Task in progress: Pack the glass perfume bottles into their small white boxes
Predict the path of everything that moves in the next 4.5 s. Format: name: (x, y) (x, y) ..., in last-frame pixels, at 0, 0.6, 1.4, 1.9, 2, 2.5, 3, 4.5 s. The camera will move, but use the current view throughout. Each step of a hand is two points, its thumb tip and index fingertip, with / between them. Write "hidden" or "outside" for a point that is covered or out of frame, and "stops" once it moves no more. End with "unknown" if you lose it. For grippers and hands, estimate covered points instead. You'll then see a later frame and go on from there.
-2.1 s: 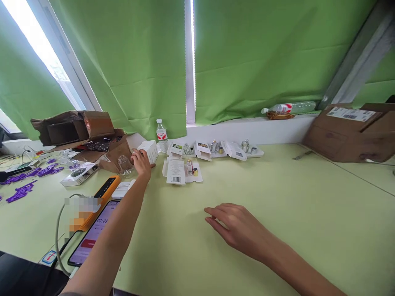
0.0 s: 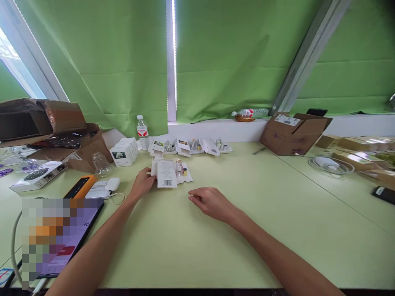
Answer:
white perfume box with pink flower print: (166, 174) (177, 180) (186, 184) (186, 185) (186, 185) (186, 185) (178, 183) (175, 180)
round pink glass perfume bottle: (180, 169) (192, 174) (199, 175) (201, 175) (201, 175) (207, 171) (218, 168) (217, 167)
white folded cardboard insert: (184, 177) (193, 183) (196, 185) (198, 185) (198, 185) (199, 181) (193, 178) (189, 170)
left hand: (156, 177)/(156, 173) (164, 184)/(165, 181) (173, 188)/(173, 184) (175, 188)/(173, 185) (175, 188)/(173, 185) (173, 187)/(172, 176) (168, 183)/(164, 173) (175, 181)/(170, 176)
right hand: (192, 198)/(190, 201) (198, 185)/(200, 176) (199, 180)/(202, 180) (201, 179)/(202, 177) (200, 179)/(202, 177) (207, 175)/(210, 176) (218, 171)/(220, 171) (189, 189)/(187, 180)

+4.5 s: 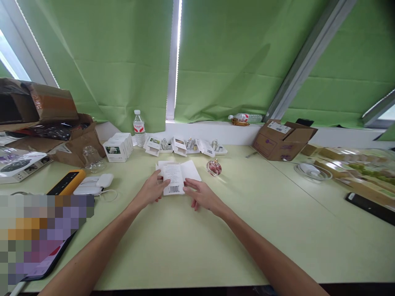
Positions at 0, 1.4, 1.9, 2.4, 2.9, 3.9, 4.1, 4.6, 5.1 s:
white perfume box with pink flower print: (172, 178) (179, 182) (181, 184) (181, 184) (183, 182) stops
left hand: (171, 179)/(166, 174) (175, 179)/(177, 180) (176, 182)/(175, 183) (176, 181)/(175, 182) (179, 184)/(180, 178) (180, 185)/(179, 180) (179, 184)/(178, 179) (179, 183)/(178, 178) (180, 181)/(183, 181)

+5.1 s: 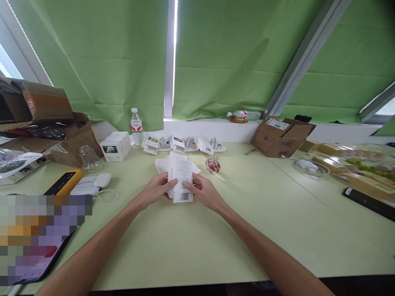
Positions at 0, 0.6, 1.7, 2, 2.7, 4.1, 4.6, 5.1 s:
left hand: (178, 180)/(181, 179) (177, 178)/(179, 177) (179, 179)/(183, 173) (177, 178)/(180, 174) (173, 175)/(172, 174) (171, 172)/(173, 163) stops
right hand: (187, 183)/(183, 177) (187, 185)/(194, 164) (184, 187)/(179, 173) (186, 185)/(177, 178) (191, 177)/(187, 185) (190, 182)/(184, 170) (187, 193)/(183, 173) (187, 190)/(183, 173)

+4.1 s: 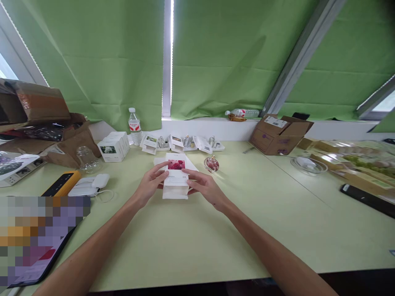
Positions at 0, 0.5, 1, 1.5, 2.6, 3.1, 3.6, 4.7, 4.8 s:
left hand: (169, 171)/(172, 163) (168, 170)/(172, 164) (169, 171)/(173, 165) (179, 185)/(178, 165) (174, 177)/(172, 162) (170, 173)/(172, 162) (175, 180)/(173, 162) stops
right hand: (189, 181)/(183, 169) (185, 193)/(182, 172) (186, 189)/(182, 172) (191, 181)/(186, 169) (188, 186)/(185, 166) (188, 185)/(186, 166) (188, 183)/(186, 167) stops

